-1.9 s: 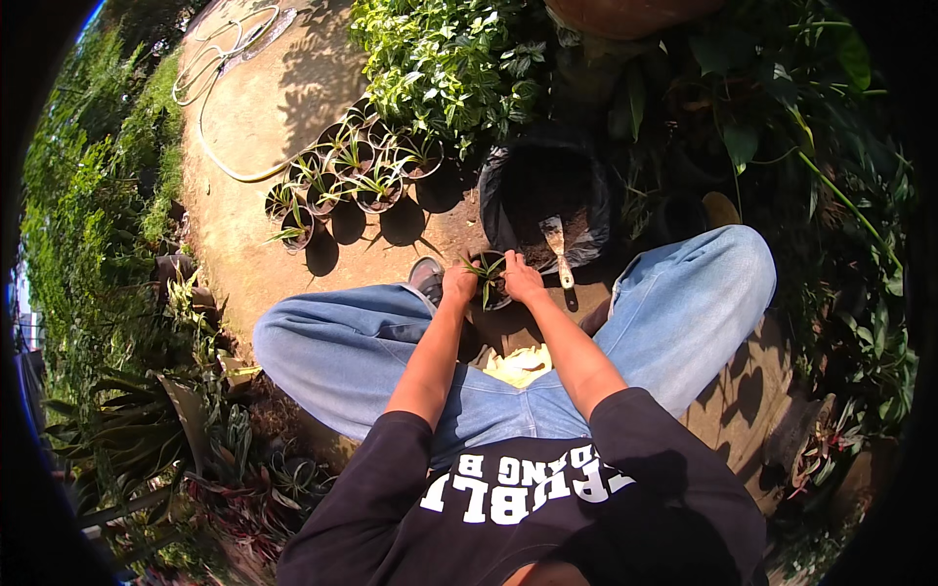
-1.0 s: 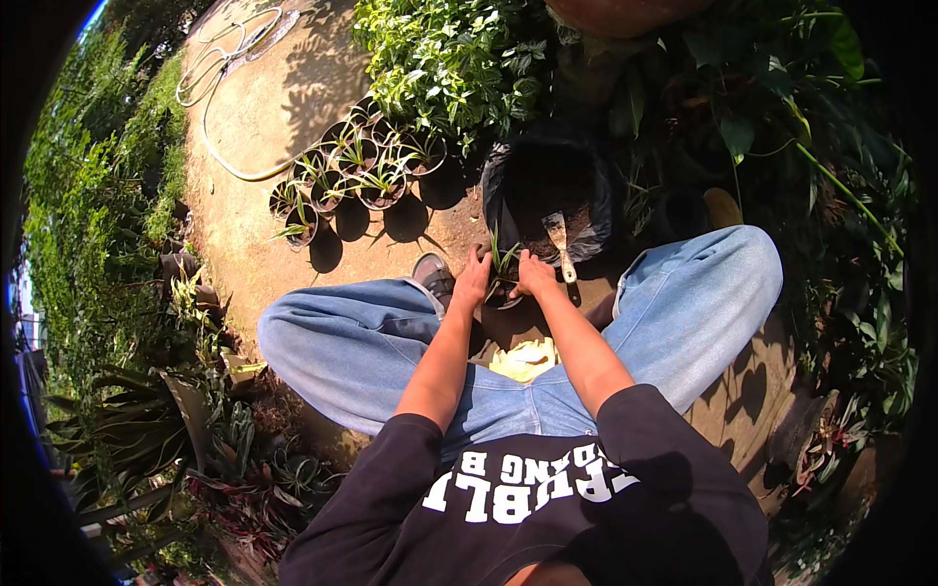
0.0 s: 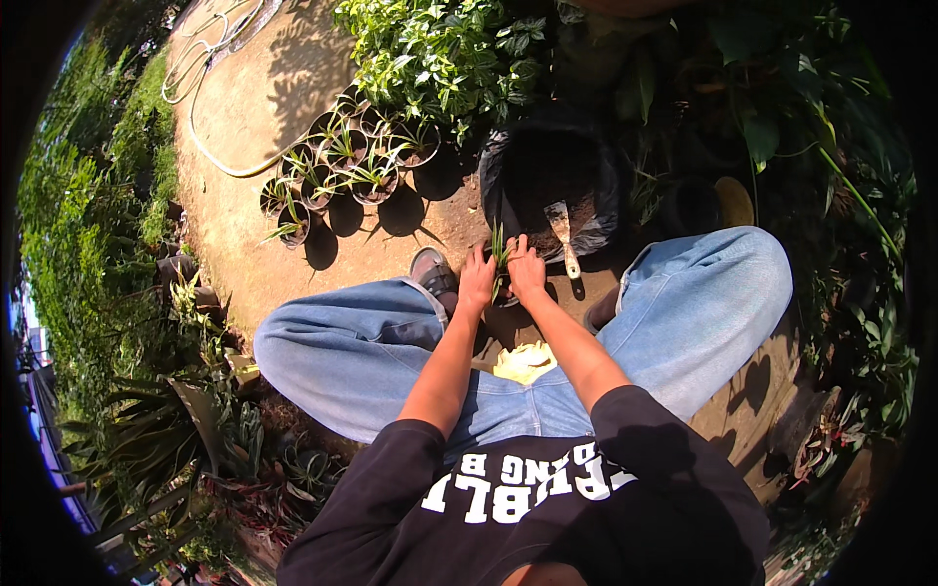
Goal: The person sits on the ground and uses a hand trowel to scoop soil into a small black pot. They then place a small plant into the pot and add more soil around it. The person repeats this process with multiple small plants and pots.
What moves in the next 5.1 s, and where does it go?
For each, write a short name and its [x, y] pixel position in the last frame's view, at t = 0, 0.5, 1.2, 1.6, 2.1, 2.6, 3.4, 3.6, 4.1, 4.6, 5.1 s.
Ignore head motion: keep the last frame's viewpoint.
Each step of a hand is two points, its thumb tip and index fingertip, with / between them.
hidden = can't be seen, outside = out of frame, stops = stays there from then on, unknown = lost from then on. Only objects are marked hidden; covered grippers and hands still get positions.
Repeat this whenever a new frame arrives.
right hand: [516, 285]/[517, 239] [511, 290]/[515, 237] [519, 273]/[518, 243] [514, 269]/[516, 243] [517, 277]/[516, 245] [514, 273]/[518, 241] [526, 266]/[525, 253] [511, 288]/[520, 287] [515, 290]/[529, 242] [521, 274]/[522, 248] [510, 277]/[524, 250]

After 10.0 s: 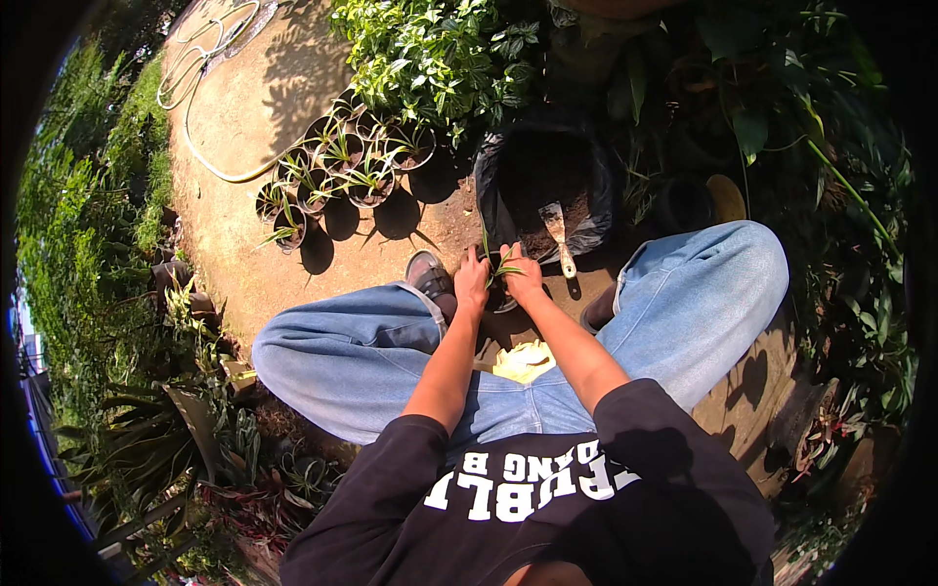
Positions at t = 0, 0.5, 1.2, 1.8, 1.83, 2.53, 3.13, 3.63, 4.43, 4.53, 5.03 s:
left hand: [482, 275]/[485, 264] [488, 292]/[483, 269] [487, 288]/[483, 263] [490, 279]/[489, 260] [492, 278]/[490, 260] [495, 268]/[491, 255] [494, 265]/[488, 256] [503, 276]/[493, 265] [495, 272]/[495, 255] stops
right hand: [510, 281]/[509, 252] [513, 290]/[512, 251] [504, 289]/[509, 244] [511, 279]/[522, 279] [512, 279]/[523, 276] [509, 278]/[520, 269] [507, 280]/[513, 237] [510, 277]/[510, 245] [502, 263]/[526, 249] stops

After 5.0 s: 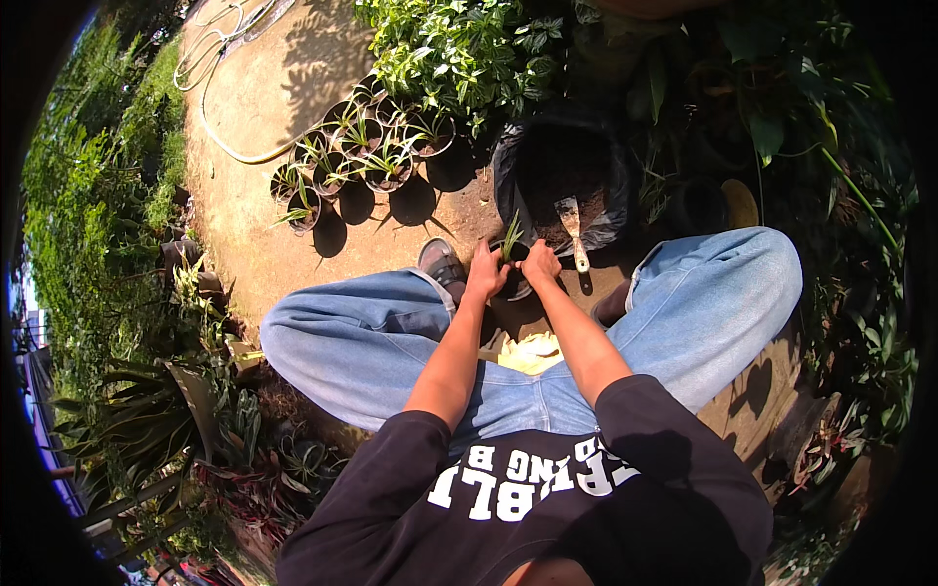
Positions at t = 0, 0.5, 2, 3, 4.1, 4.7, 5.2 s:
left hand: [510, 265]/[510, 250] [508, 266]/[510, 250] [509, 266]/[511, 247] [509, 269]/[508, 250] [509, 265]/[501, 256] [503, 263]/[489, 255] [507, 255]/[494, 246]

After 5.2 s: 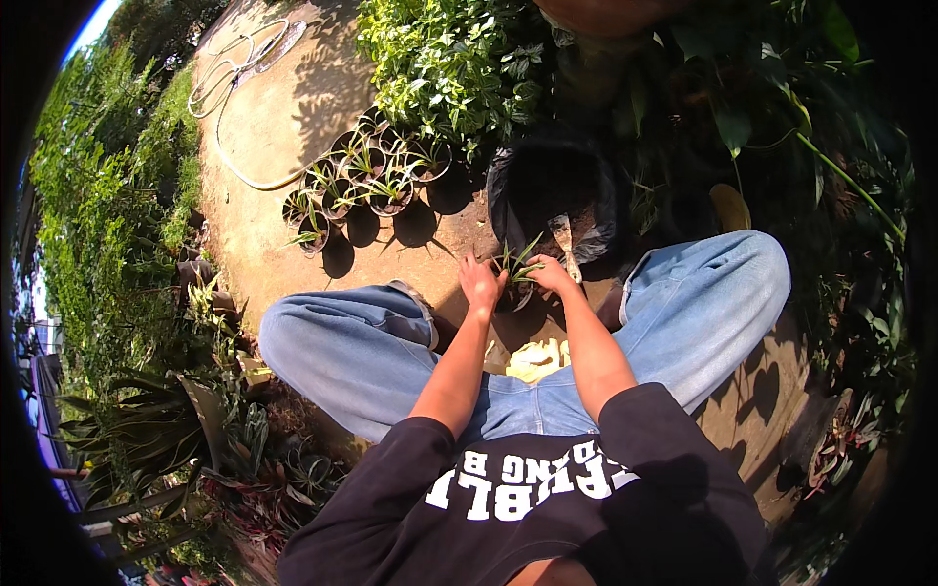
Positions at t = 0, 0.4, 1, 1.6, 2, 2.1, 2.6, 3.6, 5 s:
small black pot with spiky green plant: [510, 284] [511, 284] [504, 284] [505, 284] [504, 285] [504, 283] [498, 257] [425, 252] [363, 233]
left hand: [503, 273]/[491, 265] [505, 271]/[498, 266] [470, 275]/[463, 278] [467, 284]/[464, 283] [471, 284]/[472, 284] [472, 284]/[475, 284] [470, 263]/[477, 264] [438, 268]/[430, 263] [385, 247]/[382, 251]
right hand: [522, 274]/[528, 267] [524, 275]/[529, 269] [524, 273]/[525, 266] [528, 278]/[528, 266] [528, 281]/[532, 291] [527, 277]/[532, 286] [525, 253]/[524, 252] [465, 261]/[462, 250] [424, 251]/[414, 241]

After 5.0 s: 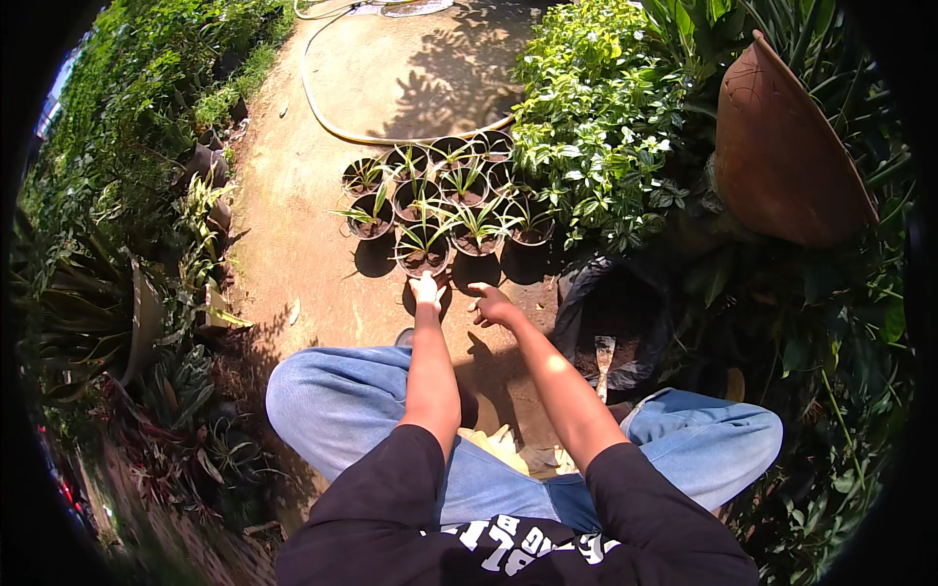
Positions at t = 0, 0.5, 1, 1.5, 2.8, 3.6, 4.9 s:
left hand: [426, 270]/[417, 271] [429, 264]/[416, 269] [432, 259]/[415, 272] [428, 260]/[417, 272] [433, 264]/[412, 278] [549, 269]/[544, 264] [687, 384]/[689, 365]
right hand: [476, 304]/[466, 286] [477, 303]/[470, 288] [480, 306]/[474, 292] [480, 311]/[478, 298] [484, 322]/[486, 312] [600, 318]/[600, 309] [698, 397]/[708, 400]

